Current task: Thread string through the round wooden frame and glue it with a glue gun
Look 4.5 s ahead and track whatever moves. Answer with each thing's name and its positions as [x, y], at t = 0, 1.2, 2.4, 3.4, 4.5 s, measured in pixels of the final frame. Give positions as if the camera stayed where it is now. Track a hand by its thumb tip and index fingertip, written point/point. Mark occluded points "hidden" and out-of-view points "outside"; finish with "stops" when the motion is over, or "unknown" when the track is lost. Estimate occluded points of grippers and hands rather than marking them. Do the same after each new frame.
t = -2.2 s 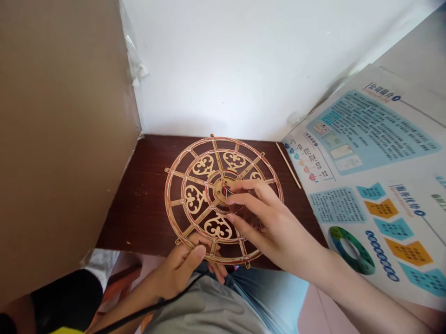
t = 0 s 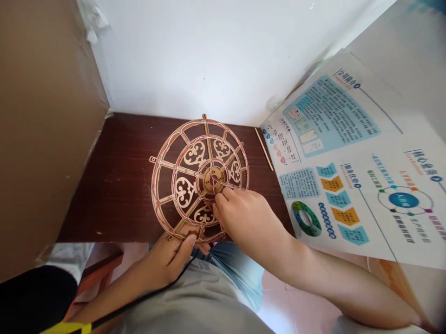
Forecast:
round wooden frame threaded with red and white string: [208, 180] [198, 173] [190, 174] [196, 174] [202, 179]
left hand: [195, 234]/[208, 247] [183, 227]/[195, 232] [171, 225]/[184, 232] [171, 223]/[181, 230] [168, 231]/[180, 239]
right hand: [222, 205]/[223, 215] [223, 212]/[222, 213] [261, 183]/[259, 185] [219, 218]/[222, 216] [254, 196]/[240, 199]

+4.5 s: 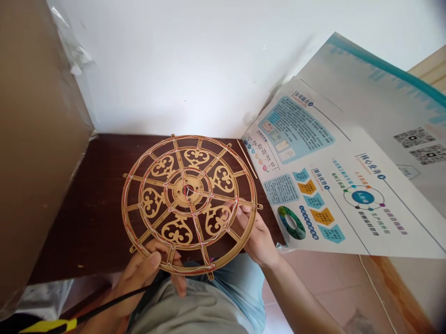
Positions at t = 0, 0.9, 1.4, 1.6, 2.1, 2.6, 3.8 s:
round wooden frame threaded with red and white string: [188, 195] [202, 205] [203, 205] [206, 208] [208, 216] [205, 226] [208, 213]
left hand: [156, 254]/[169, 261] [167, 260]/[185, 273] [169, 258]/[185, 273] [170, 260]/[186, 275] [181, 259]/[192, 279] [173, 263]/[184, 283] [177, 266]/[190, 283]
right hand: [237, 207]/[226, 211] [225, 209]/[215, 190] [247, 190]/[230, 199] [248, 189]/[238, 202] [210, 194]/[204, 196] [192, 200]/[197, 207] [196, 217]/[191, 218]

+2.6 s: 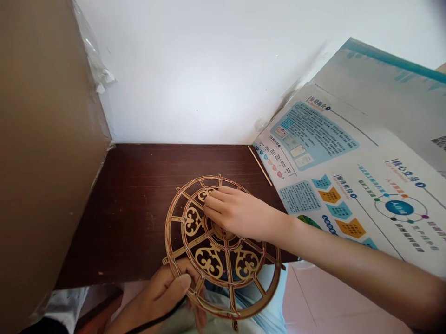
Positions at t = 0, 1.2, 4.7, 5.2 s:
round wooden frame threaded with red and white string: [222, 238] [224, 223] [220, 213] [224, 231]
left hand: [192, 277]/[203, 298] [196, 280]/[209, 298] [185, 269]/[198, 285] [196, 266]/[203, 291]
right hand: [207, 210]/[212, 216] [215, 229]/[209, 229] unknown

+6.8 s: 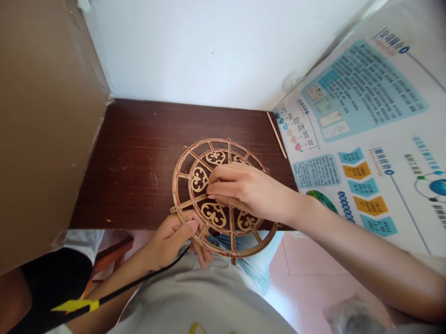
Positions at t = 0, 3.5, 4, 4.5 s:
round wooden frame threaded with red and white string: [227, 190] [219, 200] stops
right hand: [210, 193]/[211, 200] [288, 266]/[279, 265] outside/[69, 328] [144, 323]/[152, 255]

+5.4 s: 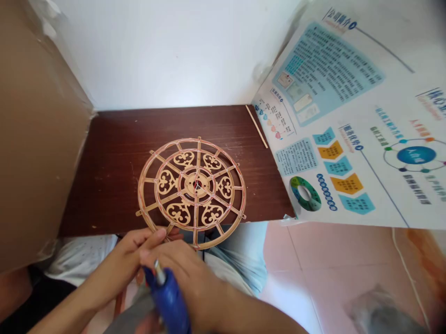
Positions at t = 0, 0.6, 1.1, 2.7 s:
round wooden frame threaded with red and white string: [195, 187] [163, 166] [139, 159] [130, 155]
blue hot glue gun: [169, 299] [176, 241] [177, 211] [159, 205]
left hand: [166, 233]/[169, 239] [118, 186]/[127, 183] [85, 186]/[103, 182] [99, 182]/[107, 178]
right hand: outside/[142, 258] [146, 275]/[156, 207] [143, 256]/[143, 200] [118, 243]/[128, 205]

